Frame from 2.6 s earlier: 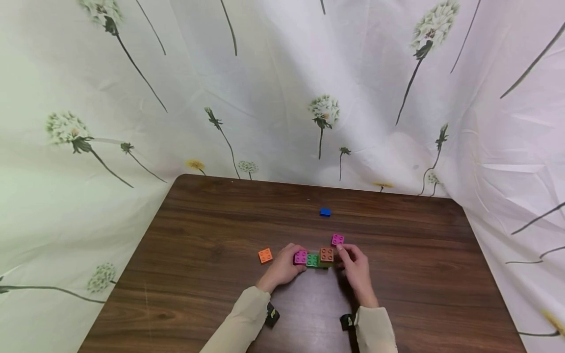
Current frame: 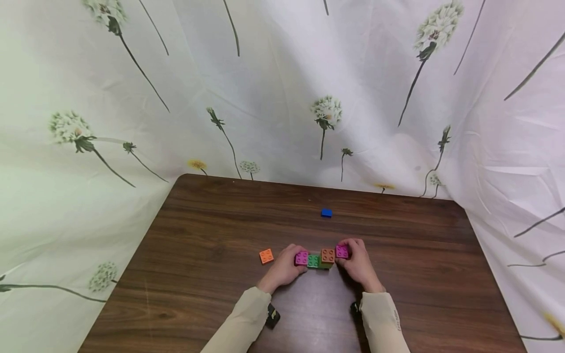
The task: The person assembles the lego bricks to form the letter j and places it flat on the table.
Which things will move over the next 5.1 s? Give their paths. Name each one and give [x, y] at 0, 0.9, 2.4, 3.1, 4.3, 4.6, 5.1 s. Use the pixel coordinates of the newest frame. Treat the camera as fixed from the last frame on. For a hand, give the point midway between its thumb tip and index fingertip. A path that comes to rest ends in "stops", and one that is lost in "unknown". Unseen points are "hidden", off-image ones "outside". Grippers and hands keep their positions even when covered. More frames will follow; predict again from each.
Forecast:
magenta square lego brick: [343, 252] [346, 244] [332, 249] stops
right hand: [327, 252] [330, 244] [317, 249] stops

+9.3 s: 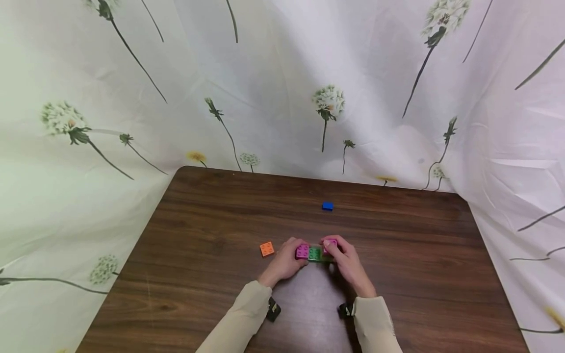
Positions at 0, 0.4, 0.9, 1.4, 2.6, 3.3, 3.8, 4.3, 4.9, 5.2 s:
left hand: [297, 255] [297, 254] [297, 255] [297, 254] [297, 255] [297, 255] [297, 255] [297, 254] [273, 241] [259, 246]
right hand: [312, 241] [313, 241] [314, 241] [313, 240] [312, 242] [308, 254] stops

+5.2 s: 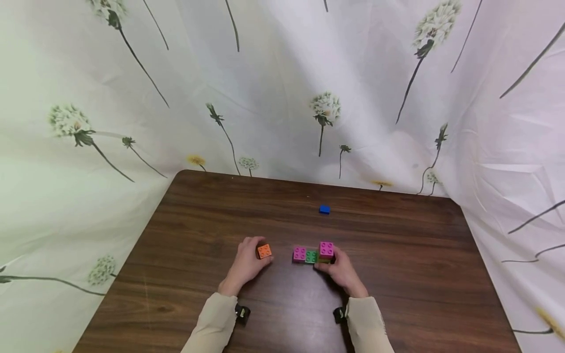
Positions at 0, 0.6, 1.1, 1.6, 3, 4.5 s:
orange square lego brick: [264, 251] [267, 252] [269, 250] [289, 240] [333, 246] [328, 246]
left hand: [257, 248] [258, 252] [260, 250] [280, 240] [323, 246] [319, 246]

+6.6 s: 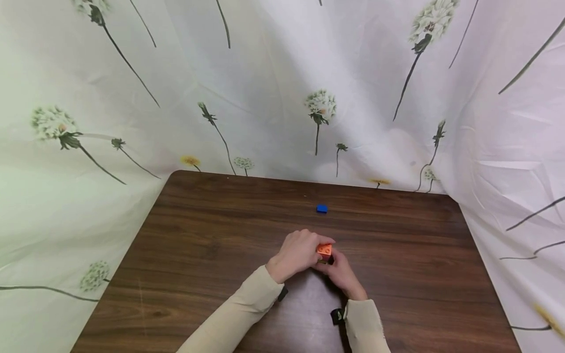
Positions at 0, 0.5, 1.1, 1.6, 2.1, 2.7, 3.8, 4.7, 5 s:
magenta square lego brick: hidden hidden [323, 256] [324, 255] [325, 246] [327, 238] [326, 233] stops
orange square lego brick: [324, 249] [324, 249] [324, 248] [325, 247] [326, 238] [329, 228] [327, 225] stops
left hand: [313, 247] [315, 248] [288, 251] stops

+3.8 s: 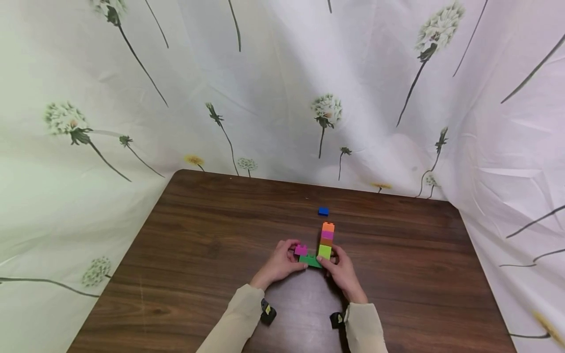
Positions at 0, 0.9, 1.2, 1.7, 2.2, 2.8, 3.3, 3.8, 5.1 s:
right hand: [311, 251] [311, 250] [311, 251] [311, 250] [312, 250] [313, 248] [320, 236] [322, 218] [315, 209]

